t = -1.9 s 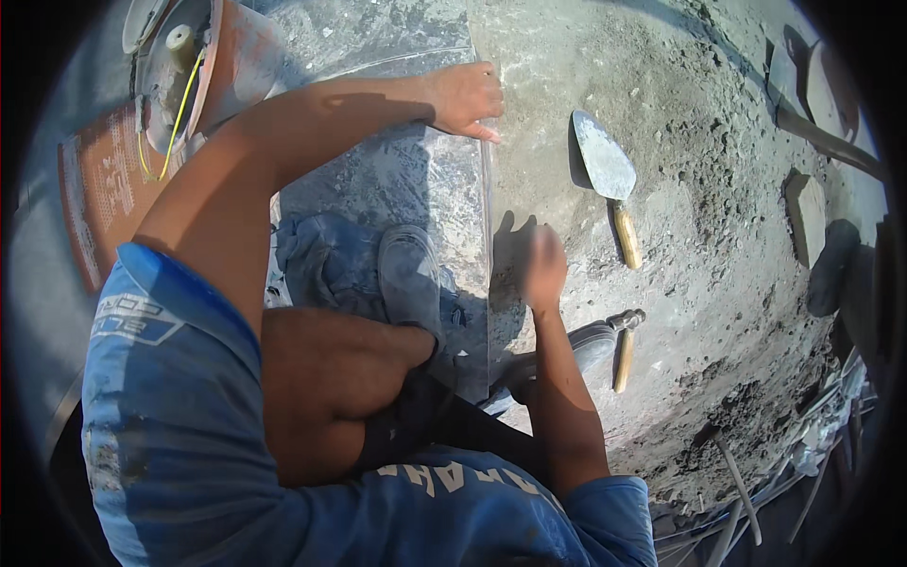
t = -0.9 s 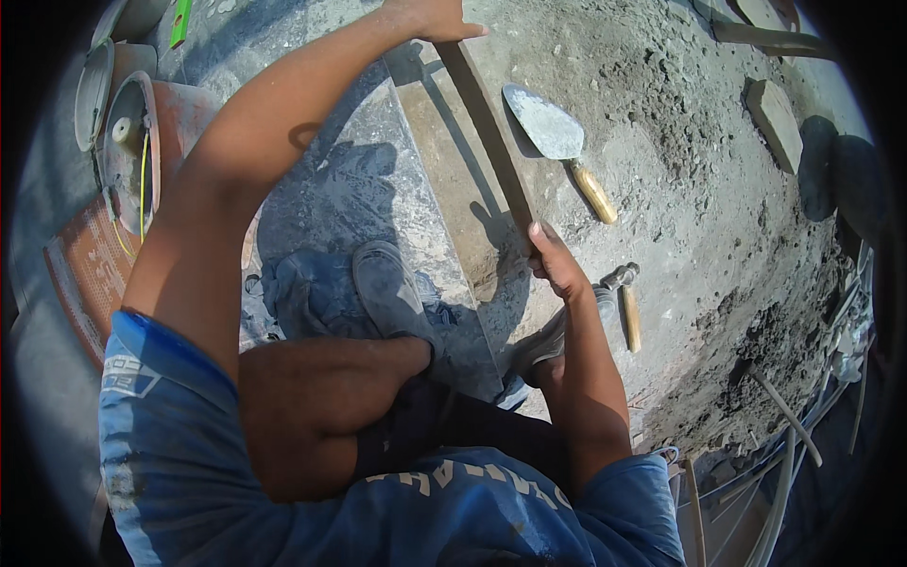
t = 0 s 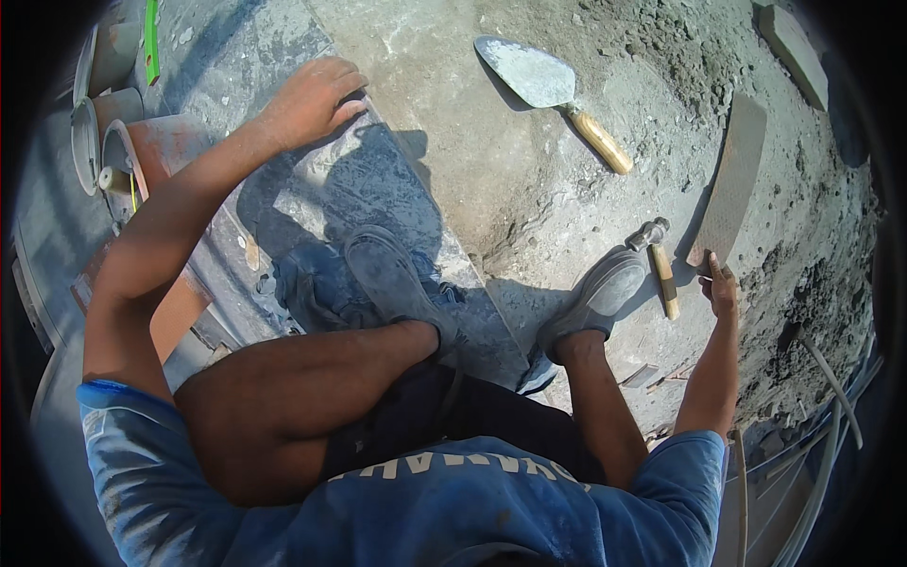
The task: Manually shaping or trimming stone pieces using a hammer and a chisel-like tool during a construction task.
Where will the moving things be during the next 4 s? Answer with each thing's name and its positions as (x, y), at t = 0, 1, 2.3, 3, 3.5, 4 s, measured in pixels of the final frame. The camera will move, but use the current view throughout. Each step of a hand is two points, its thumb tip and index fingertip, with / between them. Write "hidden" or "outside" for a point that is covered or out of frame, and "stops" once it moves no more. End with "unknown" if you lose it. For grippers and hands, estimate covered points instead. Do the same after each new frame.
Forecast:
long narrow stone tile strip: (733, 181) (734, 159) stops
ball-peen hammer with wooden handle: (660, 264) (683, 240) (713, 192) (697, 191) (653, 202) (697, 170)
steel chisel: hidden (262, 307) (256, 261) (541, 196) (518, 173) (509, 171)
left hand: (356, 102)/(357, 78) (271, 308)/(256, 303) (290, 278)/(283, 262) (566, 177)/(548, 186) (539, 154)/(530, 161) (532, 143)/(516, 158)
right hand: (713, 251)/(702, 263) (700, 255)/(705, 244) (682, 181)/(678, 172) (687, 206)/(679, 205) (647, 215)/(647, 213) (675, 175)/(671, 185)

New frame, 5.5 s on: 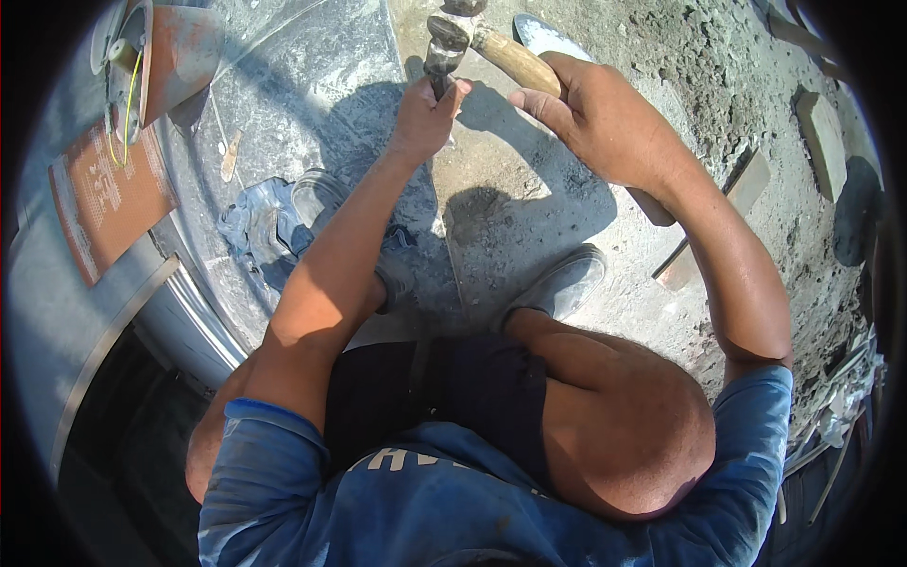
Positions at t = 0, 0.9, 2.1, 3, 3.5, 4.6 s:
ball-peen hammer with wooden handle: (507, 57) (459, 63) (470, 62) (454, 16) outside (449, 55)
steel chisel: (438, 89) (411, 94) (410, 96) (407, 91) (407, 91) (414, 88)
left hand: (466, 83)/(457, 101) (442, 84)/(434, 107) (441, 88)/(435, 107) (436, 80)/(431, 104) (437, 83)/(430, 107) (443, 78)/(436, 95)
right hand: (522, 89)/(544, 82) (475, 83)/(483, 56) (487, 90)/(506, 75) (478, 60)/(501, 51) (460, 52)/(479, 37) (462, 78)/(500, 68)

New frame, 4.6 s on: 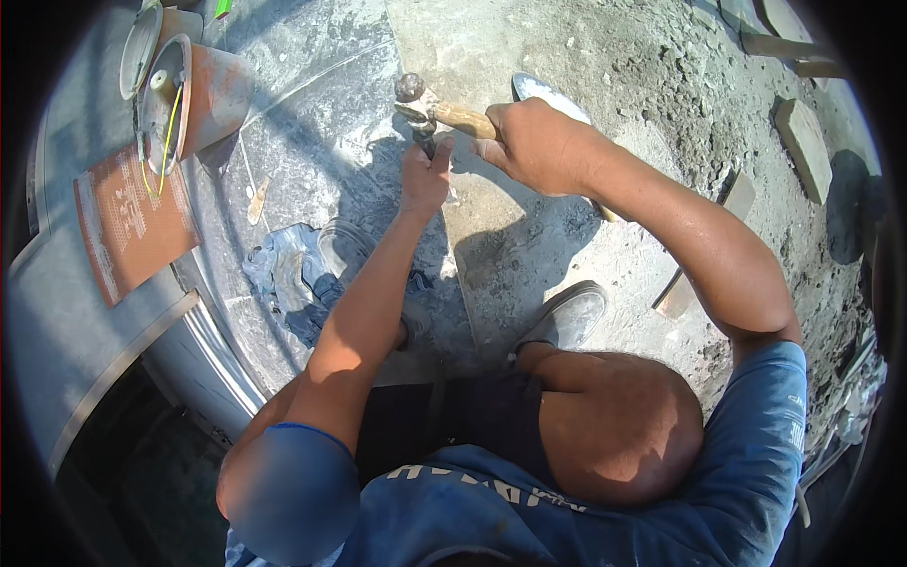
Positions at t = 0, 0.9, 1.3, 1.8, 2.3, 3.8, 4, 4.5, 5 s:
ball-peen hammer with wooden handle: (458, 118) (481, 33) (469, 43) (458, 131) (459, 110) (470, 111) (477, 6) (454, 5) outside
steel chisel: (427, 145) (423, 133) (428, 130) (423, 143) (420, 130) (426, 128) (416, 112) (421, 106) (414, 103)
left hand: (451, 135)/(446, 150) (449, 127)/(439, 148) (453, 127)/(445, 144) (453, 130)/(445, 147) (446, 122)/(439, 144) (452, 117)/(445, 132) (446, 110)/(436, 127) (449, 99)/(437, 120) (440, 91)/(429, 114)
right hand: (469, 137)/(500, 127) (450, 94)/(472, 75) (456, 87)/(485, 83) (478, 150)/(502, 137) (467, 125)/(492, 114) (477, 122)/(502, 113) (445, 54)/(478, 52) (454, 55)/(484, 62) (449, 23)/(475, 15)

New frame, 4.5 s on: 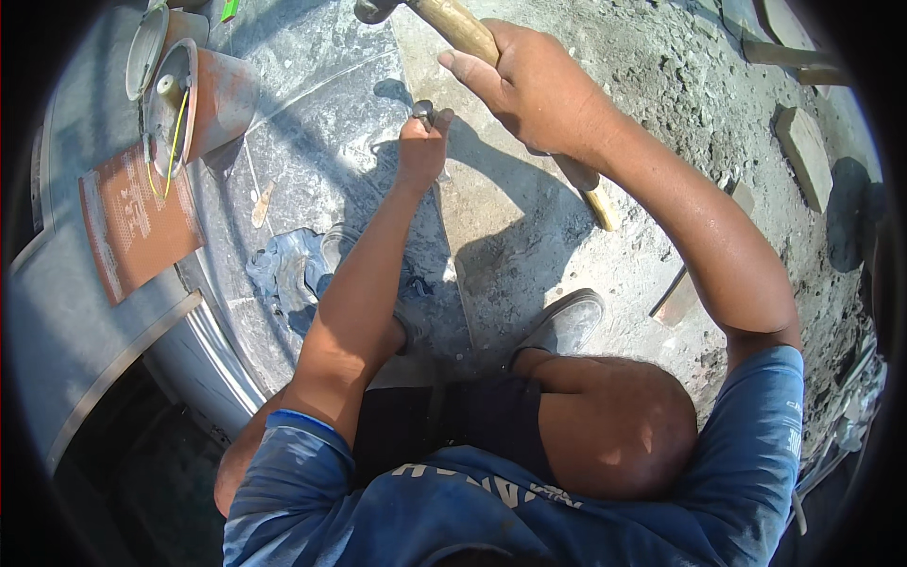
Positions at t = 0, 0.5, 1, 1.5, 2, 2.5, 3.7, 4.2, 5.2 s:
ball-peen hammer with wooden handle: (456, 26) (482, 8) (594, 137) (581, 143) (524, 13) (477, 26) (655, 129) (709, 211) (733, 252)
steel chisel: (425, 119) (419, 116) (420, 116) (422, 119) (421, 115) (421, 116) (513, 187) (491, 190) (491, 216)
left hand: (452, 113)/(440, 134) (444, 105)/(433, 128) (447, 110)/(438, 129) (447, 113)/(438, 138) (444, 109)/(444, 123) (447, 114)/(435, 132) (544, 180)/(523, 183) (524, 184)/(513, 188) (517, 197)/(497, 212)
right hand: (456, 76)/(484, 81) (450, 48)/(476, 38) (428, 39)/(458, 32) (431, 49)/(458, 34) (479, 48)/(509, 48) (470, 85)/(495, 82) (632, 143)/(634, 163) (662, 214)/(651, 225) (679, 252)/(670, 246)

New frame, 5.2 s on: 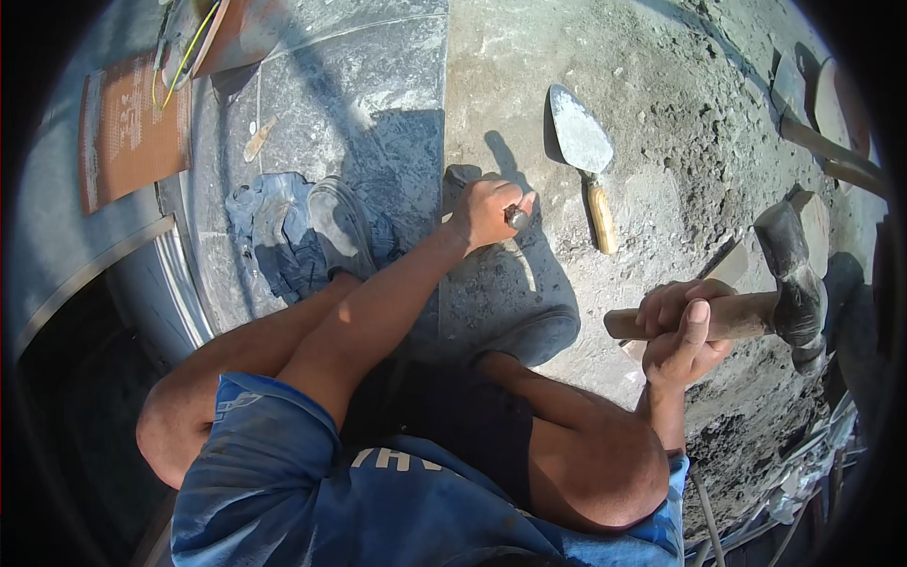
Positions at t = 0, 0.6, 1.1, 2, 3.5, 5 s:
ball-peen hammer with wooden handle: (740, 316) (745, 332) (745, 316) (648, 285) (690, 344) (692, 342)
left hand: (530, 197)/(506, 207) (531, 194)/(508, 204) (535, 203)/(513, 214) (526, 211)/(506, 218) (527, 216)/(511, 221) (523, 199)/(503, 210)
right hand: (690, 302)/(680, 292) (687, 305)/(677, 303) (691, 290)/(680, 295) (610, 284)/(613, 298) (644, 321)/(634, 327) (629, 308)/(634, 313)

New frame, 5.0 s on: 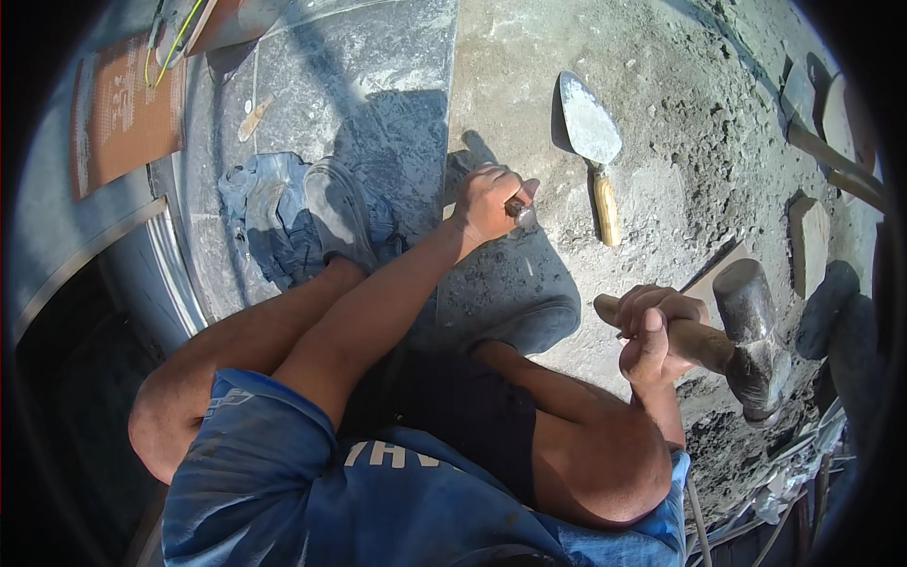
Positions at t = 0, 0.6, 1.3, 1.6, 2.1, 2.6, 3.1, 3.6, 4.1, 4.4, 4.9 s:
ball-peen hammer with wooden handle: (701, 344) (573, 259) (588, 264) (586, 261) (601, 266) (657, 273) (742, 251) (683, 88) (559, 64) (548, 77) (618, 26)
steel chisel: (502, 200) (479, 190) (512, 190) (513, 186) (516, 188) (524, 188) (528, 123) (487, 79) (475, 78) stops
left hand: (530, 186)/(509, 196) (513, 171)/(488, 183) (548, 184)/(531, 189) (554, 180)/(538, 184) (548, 186)/(535, 188) (558, 183)/(536, 186) (554, 123)/(541, 118) (501, 94)/(496, 95) (491, 90)/(481, 92) (493, 87)/(485, 86) (482, 86)/(488, 84)
right hand: (640, 306)/(645, 311) (560, 275)/(567, 269) (565, 271)/(569, 282) (561, 264)/(565, 277) (576, 275)/(578, 287) (619, 271)/(618, 279) (700, 241)/(708, 235) (643, 124)/(656, 76) (560, 97)/(583, 97) (546, 96)/(575, 102) (578, 41)/(592, 47)

